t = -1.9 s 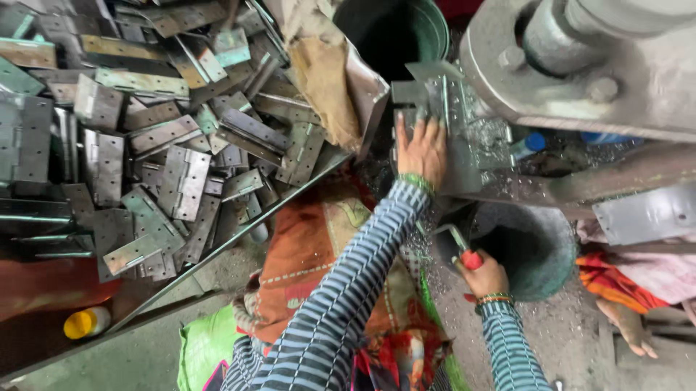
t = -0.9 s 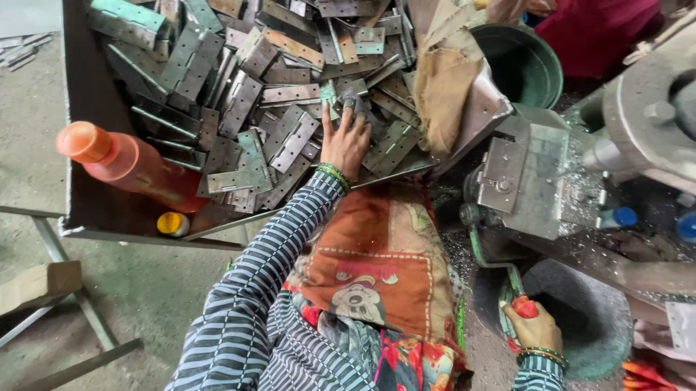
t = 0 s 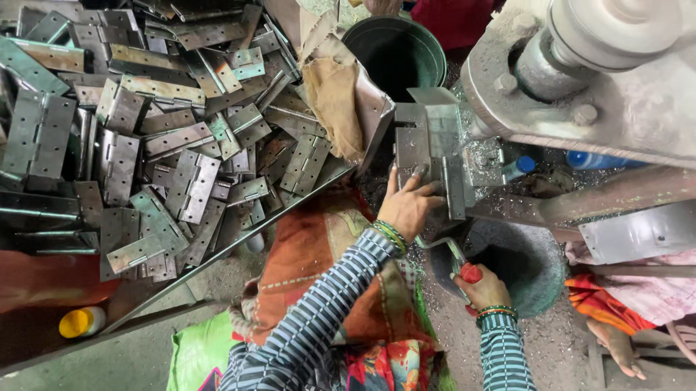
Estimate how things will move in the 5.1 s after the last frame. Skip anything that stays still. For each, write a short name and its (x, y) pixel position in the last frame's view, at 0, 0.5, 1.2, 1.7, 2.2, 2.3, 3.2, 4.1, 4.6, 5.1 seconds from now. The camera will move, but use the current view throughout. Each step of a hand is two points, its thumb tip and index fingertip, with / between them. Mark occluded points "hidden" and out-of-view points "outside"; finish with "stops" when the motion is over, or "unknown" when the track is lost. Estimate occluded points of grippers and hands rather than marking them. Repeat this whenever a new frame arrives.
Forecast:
dark steel hinge: (447, 187) (448, 180) (443, 166) (444, 151) (441, 132) (442, 130) (462, 171) (446, 179) (443, 164) (445, 149)
left hand: (421, 208)/(443, 195) (455, 215)/(443, 176) (446, 197)/(441, 168) (448, 180)/(443, 154) (436, 157)/(438, 132) (439, 156)/(439, 129) (463, 180)/(457, 163) (455, 211)/(443, 177) (446, 201)/(438, 168) (451, 184)/(443, 156)

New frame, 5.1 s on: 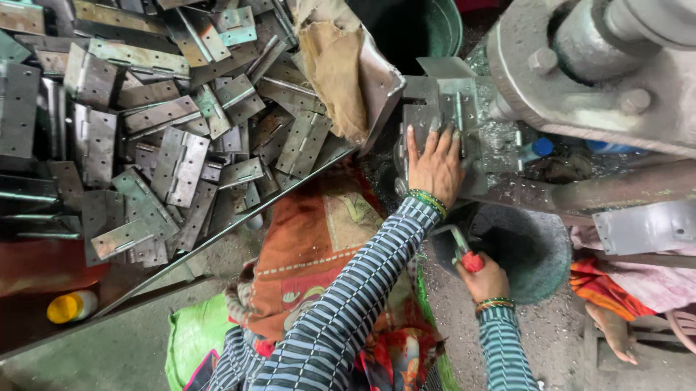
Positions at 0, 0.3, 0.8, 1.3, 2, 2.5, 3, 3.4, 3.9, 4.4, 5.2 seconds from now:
metal lever with red handle: (471, 261) (485, 256) (470, 257) (477, 250) (476, 249) (476, 254) (489, 250) (471, 260) stops
dark steel hinge: (458, 127) (456, 122) (454, 104) hidden hidden hidden hidden hidden hidden hidden hidden
olive-grey steel hinge: (303, 143) (303, 143) (303, 143) (303, 143) (312, 139) (457, 175) (457, 166) (459, 157) (457, 142) (458, 127) (456, 108)
left hand: (462, 166)/(455, 134) (444, 148)/(449, 124) (445, 160)/(449, 141) (397, 161)/(409, 136) (311, 144)/(301, 130) (442, 180)/(457, 171) (469, 200)/(452, 162) (460, 199)/(453, 159) (454, 180)/(451, 148) (466, 163)/(456, 129) (459, 136)/(452, 104)
right hand: (454, 260)/(471, 259) (468, 266)/(487, 264) (455, 260)/(471, 257) (458, 256)/(477, 255) (459, 256)/(477, 252) (458, 260)/(476, 257) (473, 263)/(494, 259) (454, 261)/(471, 257) stops

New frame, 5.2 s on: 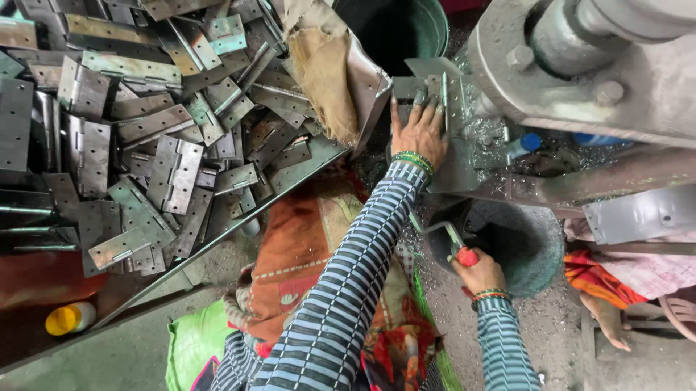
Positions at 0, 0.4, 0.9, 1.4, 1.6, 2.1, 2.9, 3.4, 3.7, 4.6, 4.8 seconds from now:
metal lever with red handle: (465, 255) (477, 244) (475, 242) (480, 245) (465, 254) (464, 254) (470, 254) (465, 257) (475, 255) (473, 246) (474, 240)
olive-grey steel hinge: (444, 106) (455, 187) (448, 162) (448, 157) (449, 156) (446, 139) (447, 123) (448, 121) (444, 107) hidden hidden
left hand: (448, 134)/(439, 103) (445, 206)/(456, 181) (460, 187)/(459, 159) (459, 183)/(443, 150) (458, 181)/(442, 147) (452, 177)/(442, 146) (443, 162)/(443, 138) (442, 158)/(444, 134) (431, 133)/(437, 112) (430, 169)/(438, 144) (365, 201)/(371, 178)
right hand: (452, 260)/(467, 256) (461, 255)/(481, 249) (459, 254)/(482, 245) (460, 257)/(478, 252) (444, 256)/(462, 250) (451, 257)/(468, 252) (454, 260)/(470, 255) (450, 259)/(465, 259) (458, 261)/(477, 260) (457, 252)/(475, 248) (451, 244)/(473, 239)

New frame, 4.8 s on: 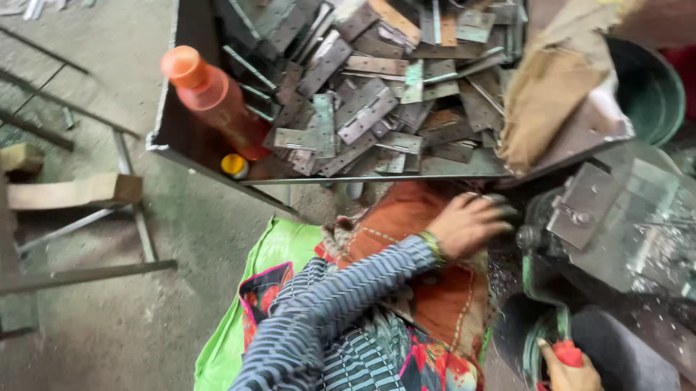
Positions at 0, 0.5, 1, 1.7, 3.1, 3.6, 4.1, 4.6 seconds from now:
metal lever with red handle: (565, 351) (567, 352) (556, 352) (570, 362) (547, 360) (549, 363) (570, 362) (565, 353)
shiny silver hinge: (364, 111) (371, 103) (474, 163) (614, 264) (637, 221) (641, 203) (625, 241) (655, 274)
left hand: (491, 238)/(513, 222) (369, 130)/(365, 107) (461, 175)/(462, 159) (594, 300)/(606, 252) (608, 253)/(621, 226) (617, 241)/(626, 203) (589, 279)/(612, 231) (618, 295)/(651, 275)
right hand: (536, 336)/(563, 350) (540, 337)/(560, 350) (536, 344)/(555, 354) (546, 352)/(565, 364) (532, 355)/(549, 364) (533, 357)/(552, 369) (545, 357)/(565, 367) (541, 349)/(565, 359)

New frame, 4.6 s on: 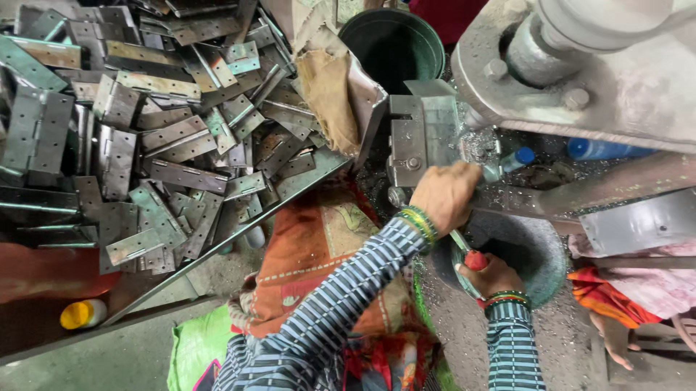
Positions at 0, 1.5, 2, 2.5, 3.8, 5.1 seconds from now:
shiny silver hinge: (470, 174) (443, 158) (442, 156) (443, 145) (435, 96) hidden
left hand: (465, 200)/(473, 173) (444, 192)/(440, 164) (443, 191)/(439, 162) (450, 173)/(442, 150) (444, 170)/(441, 138) (210, 212)/(176, 193)
right hand: (458, 268)/(478, 262) (455, 272)/(472, 269) (461, 272)/(480, 271) (465, 276)/(484, 276) (458, 270)/(475, 266) (456, 262)/(473, 260)

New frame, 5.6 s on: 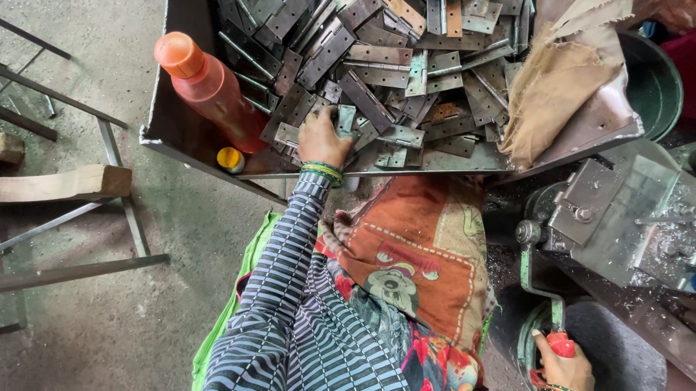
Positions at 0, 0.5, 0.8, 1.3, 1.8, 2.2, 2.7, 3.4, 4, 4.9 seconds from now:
metal lever with red handle: (560, 343) (555, 337) (546, 340) (545, 345) (552, 353) (567, 354) (557, 353) (578, 353) (570, 356) (542, 351)
greenish steel hinge: (339, 122) (344, 129) (509, 178) (596, 260) (613, 248) (611, 248) (613, 249) (611, 253) (620, 230) (631, 216)
left hand: (348, 140)/(329, 113) (343, 124)/(334, 113) (494, 191)/(497, 170) (574, 273)/(594, 239) (594, 279)/(605, 238) (585, 286)/(598, 247) (594, 285)/(599, 244) (579, 286)/(597, 254) (590, 263)/(600, 234) (603, 245)/(617, 218)
right hand: (532, 332)/(549, 344) (530, 330)/(545, 345) (526, 335)/(545, 343) (526, 336)/(544, 346) (532, 346)/(548, 353) (543, 350)/(563, 361) (535, 349)/(548, 359) (550, 349)/(571, 361) (543, 351)/(568, 366) (523, 340)/(539, 350)

